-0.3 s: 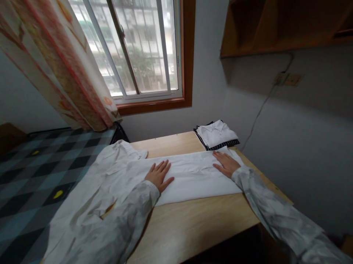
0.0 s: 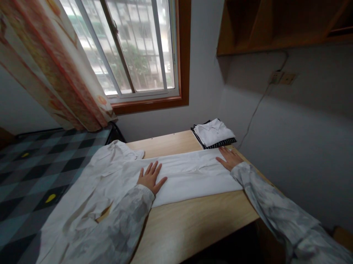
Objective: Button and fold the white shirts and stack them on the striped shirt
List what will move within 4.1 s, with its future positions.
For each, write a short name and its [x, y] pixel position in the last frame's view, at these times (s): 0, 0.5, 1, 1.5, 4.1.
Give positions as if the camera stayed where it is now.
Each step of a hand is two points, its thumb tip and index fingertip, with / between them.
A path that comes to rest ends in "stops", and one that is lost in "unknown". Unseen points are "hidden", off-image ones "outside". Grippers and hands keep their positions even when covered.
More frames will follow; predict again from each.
white collared shirt: [185, 175] [185, 174] [184, 175] [183, 174] [194, 173]
left hand: [165, 177]/[162, 164] [163, 176]/[160, 165] [165, 176]/[161, 176] [160, 173]/[152, 177] [155, 168]/[154, 166]
right hand: [217, 157]/[218, 149] [241, 149]/[235, 147] [235, 173]/[237, 172] [231, 165]/[232, 165] [171, 183]/[170, 169]

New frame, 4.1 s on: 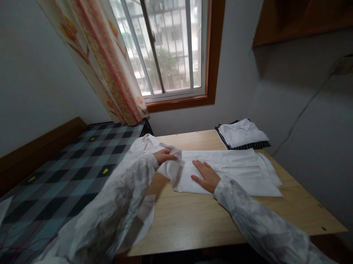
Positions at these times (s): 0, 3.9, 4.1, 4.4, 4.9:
white collared shirt: [215, 170] [185, 161] stops
left hand: [179, 159]/[178, 157] [169, 179]/[174, 167] [172, 179]/[177, 169] [170, 180]/[175, 168] [166, 181]/[175, 167]
right hand: [192, 175]/[191, 162] [173, 156]/[180, 157] unknown

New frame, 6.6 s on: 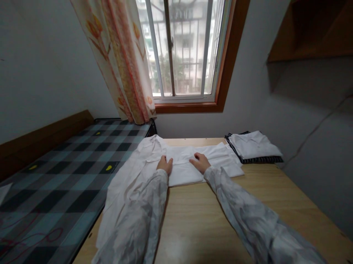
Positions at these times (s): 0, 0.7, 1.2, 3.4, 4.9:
white collared shirt: [197, 165] [199, 164] [201, 163] [211, 166] [212, 165]
left hand: [172, 158]/[169, 156] [178, 157]/[175, 160] [180, 158]/[180, 150] [218, 164]/[217, 159] [205, 184]/[203, 167]
right hand: [190, 160]/[193, 159] [200, 160]/[200, 152] [193, 160]/[192, 146] [216, 153]/[214, 154] [213, 160]/[215, 150]

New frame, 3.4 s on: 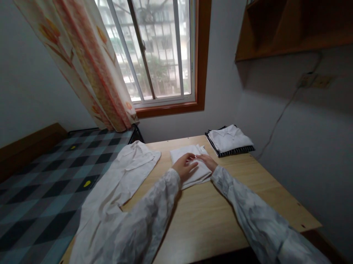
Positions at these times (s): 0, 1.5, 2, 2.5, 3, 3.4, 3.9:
left hand: [198, 163]/[196, 158] [188, 184]/[185, 167] [167, 171]/[171, 168] [183, 192]/[179, 171] [179, 180]/[181, 176] [173, 166]/[174, 169] [173, 154]/[171, 156]
right hand: [196, 153]/[195, 153] [195, 159]/[197, 149] [208, 167]/[210, 171] [209, 173]/[202, 164] [212, 173]/[203, 166] [209, 158]/[205, 159] [201, 147]/[203, 146]

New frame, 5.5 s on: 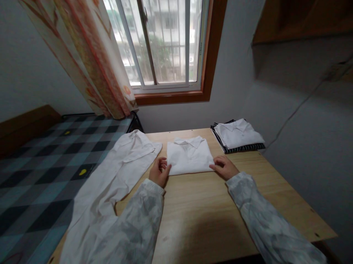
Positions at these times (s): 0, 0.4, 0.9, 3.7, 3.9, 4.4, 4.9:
white collared shirt: [190, 156] [191, 156] [190, 156] [206, 139] [219, 136] [239, 132] [238, 134]
left hand: [171, 165]/[166, 160] [175, 170]/[170, 162] [172, 167]/[167, 163] [177, 165]/[168, 156] stops
right hand: [209, 166]/[215, 167] [211, 162]/[213, 162] [214, 161]/[213, 157] [216, 126]/[213, 123] unknown

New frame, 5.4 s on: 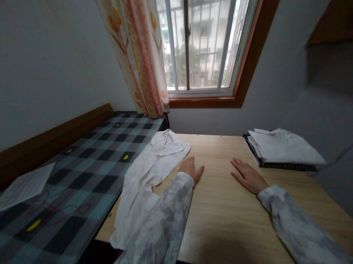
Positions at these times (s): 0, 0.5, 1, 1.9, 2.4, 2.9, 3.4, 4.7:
white collared shirt: [145, 170] [146, 169] [174, 178] [209, 193] [209, 191] [223, 201] [217, 193] [221, 192]
left hand: [202, 167]/[195, 158] [162, 164]/[160, 163] [198, 173]/[200, 167] [189, 159]/[185, 156] [193, 159]/[192, 158] [216, 177]/[212, 178] [204, 152]/[204, 151] [214, 155]/[212, 156]
right hand: [233, 173]/[229, 162] [233, 173]/[229, 162] [231, 172]/[228, 165] [216, 157]/[225, 160] [227, 151]/[224, 145] [228, 154]/[231, 155] [222, 155]/[218, 154] [215, 155]/[215, 155]

